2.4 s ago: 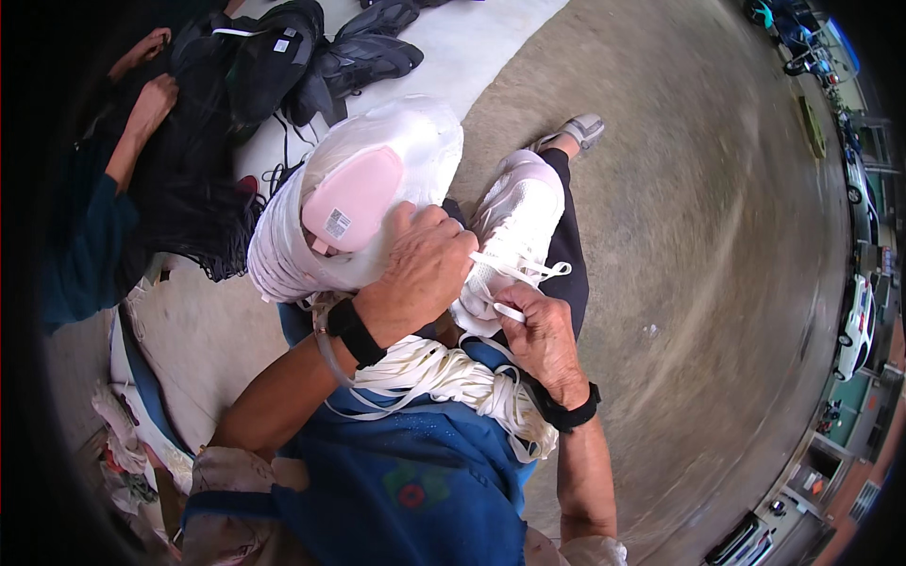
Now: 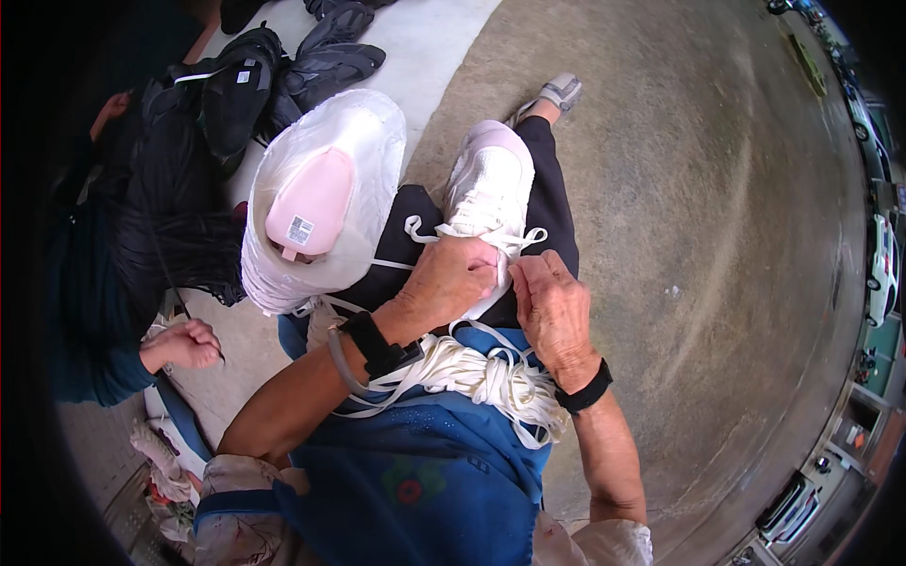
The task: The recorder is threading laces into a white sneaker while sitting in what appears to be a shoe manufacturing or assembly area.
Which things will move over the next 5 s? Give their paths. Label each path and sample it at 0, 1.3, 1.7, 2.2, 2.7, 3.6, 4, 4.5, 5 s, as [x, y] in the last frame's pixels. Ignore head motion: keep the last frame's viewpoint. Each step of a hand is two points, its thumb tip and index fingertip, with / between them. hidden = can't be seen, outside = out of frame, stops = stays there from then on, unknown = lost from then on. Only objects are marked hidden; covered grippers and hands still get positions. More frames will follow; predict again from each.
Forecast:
white and pink sneaker upper: [486, 212] [484, 217] [484, 217] [487, 209] [485, 208] [483, 221] [500, 215] [508, 222] [494, 225]
flat white shoelace: [484, 241] [479, 242] [478, 246] [463, 231] [471, 223] [479, 230] [489, 226] [473, 230] [472, 218]
left hand: [490, 273]/[491, 280] [422, 203]/[419, 205] [450, 180]/[438, 172] [441, 288]/[435, 283] [454, 224]/[453, 218] [424, 226]/[421, 217] [473, 298]/[469, 294] [485, 306]/[474, 296] [476, 269]/[466, 272]
right hand: [519, 271]/[524, 270] [557, 265]/[576, 248] [556, 260]/[565, 247] [494, 239]/[497, 226] [499, 231]/[493, 214] [539, 194]/[549, 172] [556, 201]/[548, 204] [563, 224]/[524, 219] [547, 204]/[504, 227]

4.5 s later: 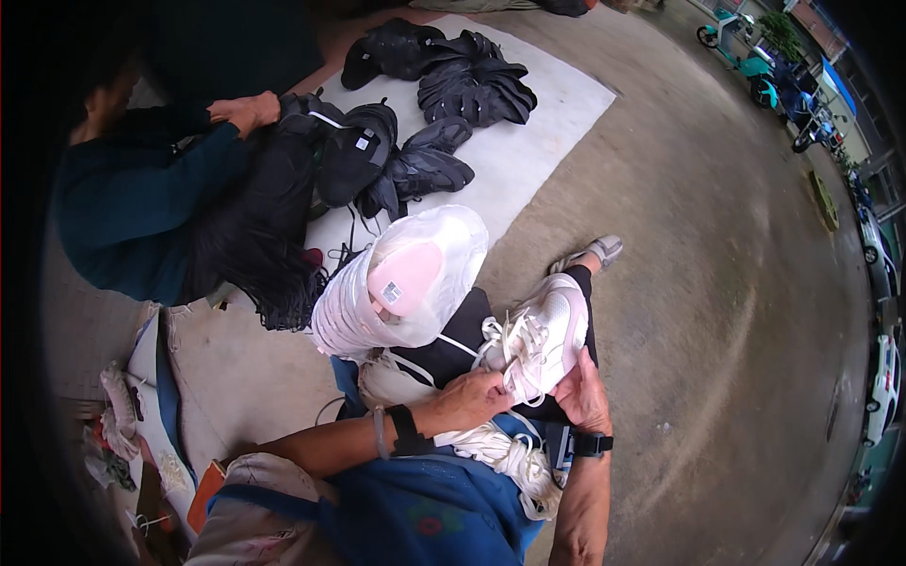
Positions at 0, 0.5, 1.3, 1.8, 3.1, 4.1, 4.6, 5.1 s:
white and pink sneaker upper: [542, 340] [532, 340] [421, 287] [438, 282] stops
left hand: [512, 398]/[503, 390] [515, 367]/[504, 369] [358, 259]/[360, 246] [491, 329]/[496, 318] [507, 366]/[494, 341] [516, 381]/[522, 368] [507, 481]/[543, 453] [511, 492]/[551, 460]
right hand: [584, 347]/[555, 340] [574, 331]/[538, 343] [535, 361]/[552, 353] [535, 371]/[549, 340] [532, 380]/[546, 351] [596, 429]/[593, 429] [555, 482]/[556, 470] [569, 481]/[571, 473]

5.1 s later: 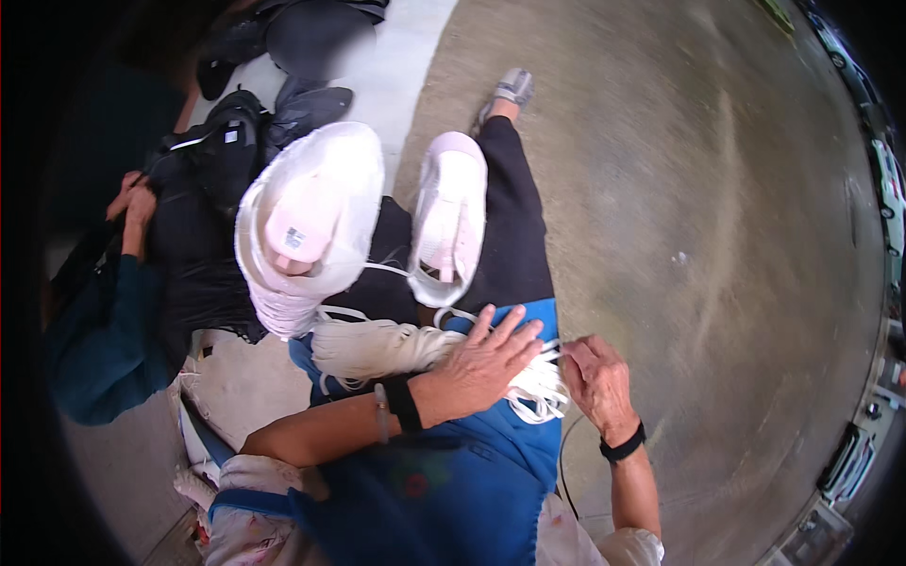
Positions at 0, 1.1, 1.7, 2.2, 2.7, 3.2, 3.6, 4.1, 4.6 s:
flat white shoelace: [552, 350] [692, 387] [613, 163] [496, 194] [404, 277] [306, 328] [214, 358] [361, 317] [427, 334]
left hand: [511, 395]/[536, 345] [511, 387]/[527, 337] [442, 267]/[448, 273] [436, 262]/[444, 277] [408, 245]/[464, 274] [307, 236]/[330, 234] [202, 281]/[214, 272] [418, 323]/[466, 337] [428, 381]/[441, 374]
right hand: [569, 361]/[567, 351] [824, 397]/[827, 396] [546, 232]/[544, 224] [459, 267]/[478, 258] [342, 411]/[315, 396] [413, 547]/[425, 523] [314, 545]/[291, 535] [279, 493]/[247, 473] [432, 307]/[406, 326]

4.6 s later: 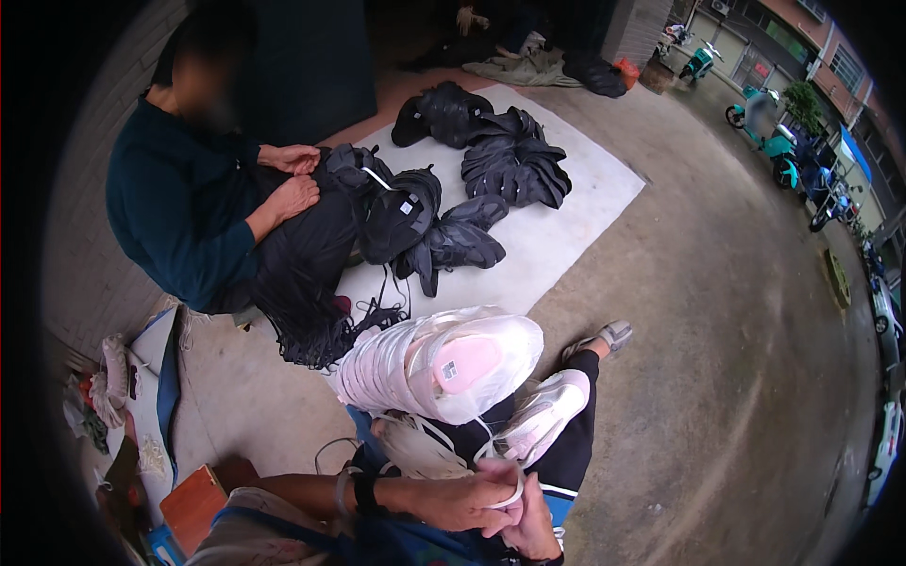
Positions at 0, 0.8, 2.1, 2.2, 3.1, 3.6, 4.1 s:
flat white shoelace: [512, 488] [540, 459] [536, 463] [543, 469] [560, 504] [557, 543] [517, 473]
left hand: [506, 516]/[512, 516] [499, 463]/[499, 461] [507, 471]/[503, 474] [509, 479]/[502, 484] [503, 507]/[516, 504] [323, 354]/[349, 365] [505, 435]/[517, 436]
right hand: [522, 474]/[489, 473] [537, 448]/[520, 445] [563, 451]/[550, 443] [576, 453]/[565, 446] [640, 459]/[628, 454] [761, 545]/[757, 536] [570, 444]/[571, 439]

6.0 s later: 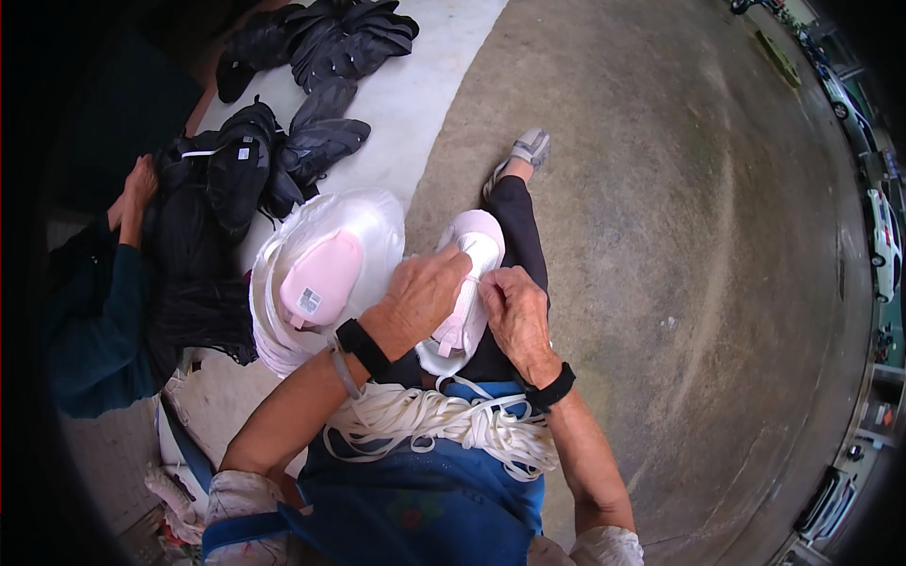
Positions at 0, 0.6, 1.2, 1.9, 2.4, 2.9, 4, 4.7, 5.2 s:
flat white shoelace: [474, 280] [472, 278] [461, 274] [535, 331] [530, 333] [464, 262] [445, 281] [450, 288] [224, 353]
left hand: [462, 278]/[458, 275] [461, 274]/[457, 270] [448, 277]/[449, 263] [440, 281]/[449, 257] [429, 271]/[429, 263] [437, 284]/[438, 276] [435, 294]/[446, 301] [427, 320]/[434, 323] unknown
right hand: [487, 286]/[490, 281] [487, 287]/[485, 279] [482, 289]/[479, 272] [476, 289]/[475, 283] [462, 282]/[463, 267] [483, 283]/[480, 262] [447, 297]/[443, 286] [480, 289]/[471, 291] [474, 327]/[482, 311]

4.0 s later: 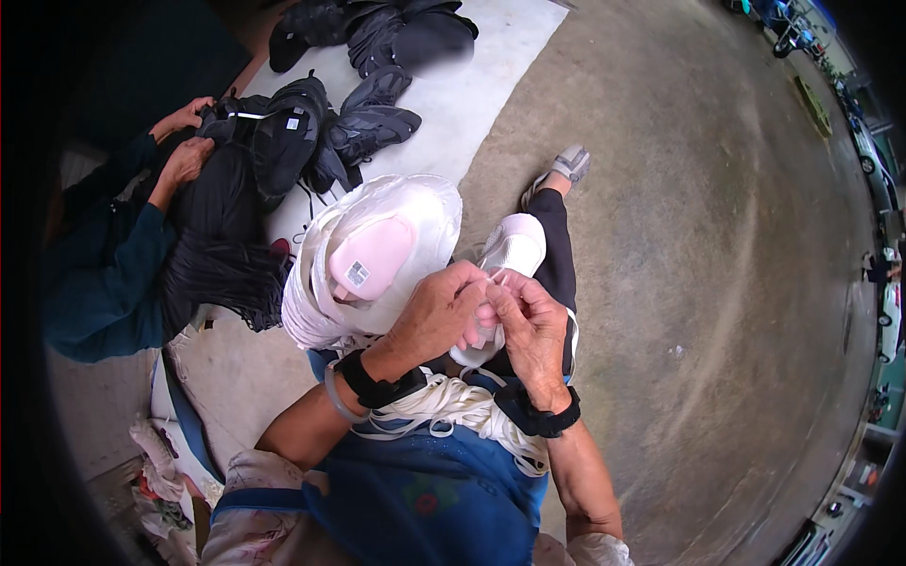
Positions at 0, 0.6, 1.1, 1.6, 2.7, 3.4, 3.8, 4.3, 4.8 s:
flat white shoelace: [491, 276] [497, 282] [271, 308] hidden [471, 373] [509, 284] [498, 275] [501, 275] [507, 275]
left hand: [481, 286]/[488, 295] [477, 308]/[479, 312] unknown
right hand: [492, 291]/[488, 280] [523, 287]/[513, 289] [506, 324]/[516, 311] [500, 321]/[514, 303] [722, 408]/[713, 399] [562, 302]/[561, 291] [520, 286]/[525, 302] [542, 297]/[543, 294] [533, 296]/[525, 280]

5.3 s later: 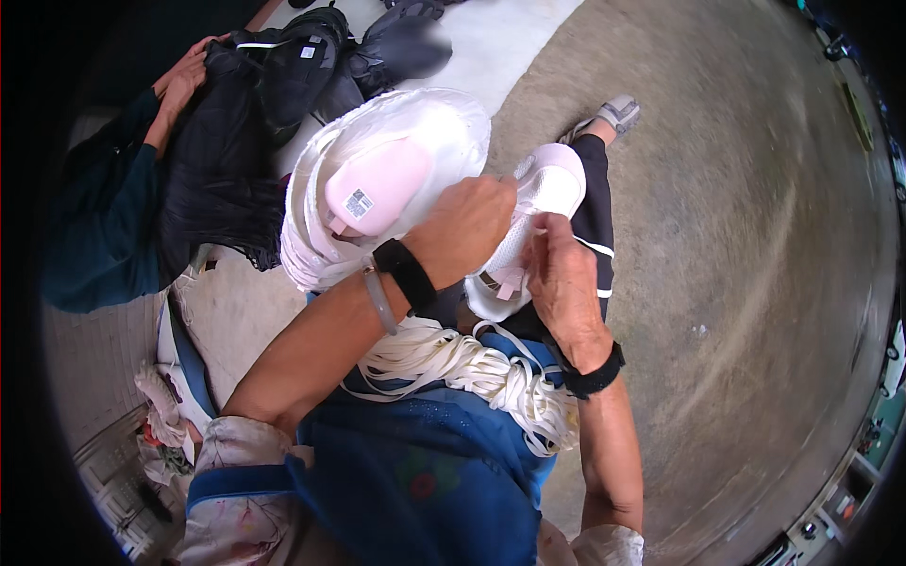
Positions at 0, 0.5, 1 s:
left hand: [499, 213]/[499, 202] [491, 211]/[490, 206] [501, 217]/[492, 221]

